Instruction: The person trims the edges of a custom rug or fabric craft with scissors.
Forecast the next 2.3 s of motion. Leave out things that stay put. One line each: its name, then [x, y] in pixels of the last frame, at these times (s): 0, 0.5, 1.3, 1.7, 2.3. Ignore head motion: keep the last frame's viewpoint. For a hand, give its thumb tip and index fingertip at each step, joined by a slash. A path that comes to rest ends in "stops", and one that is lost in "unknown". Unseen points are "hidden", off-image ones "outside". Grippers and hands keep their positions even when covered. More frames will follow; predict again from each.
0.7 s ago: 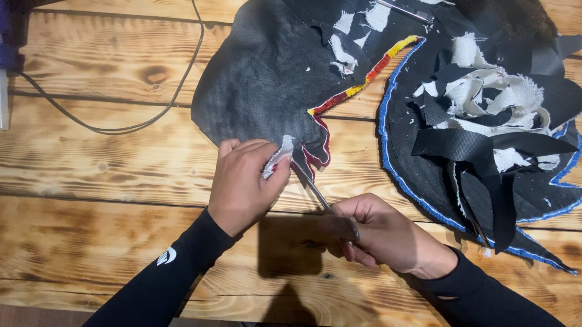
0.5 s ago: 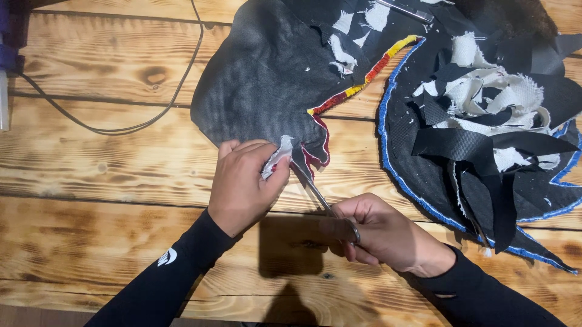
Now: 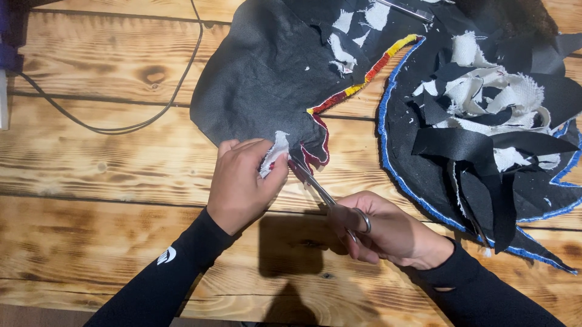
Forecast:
right hand: [340, 210]/[347, 239] [349, 206]/[347, 237] [342, 191]/[345, 226] [344, 198]/[343, 231] [324, 220]/[330, 243]

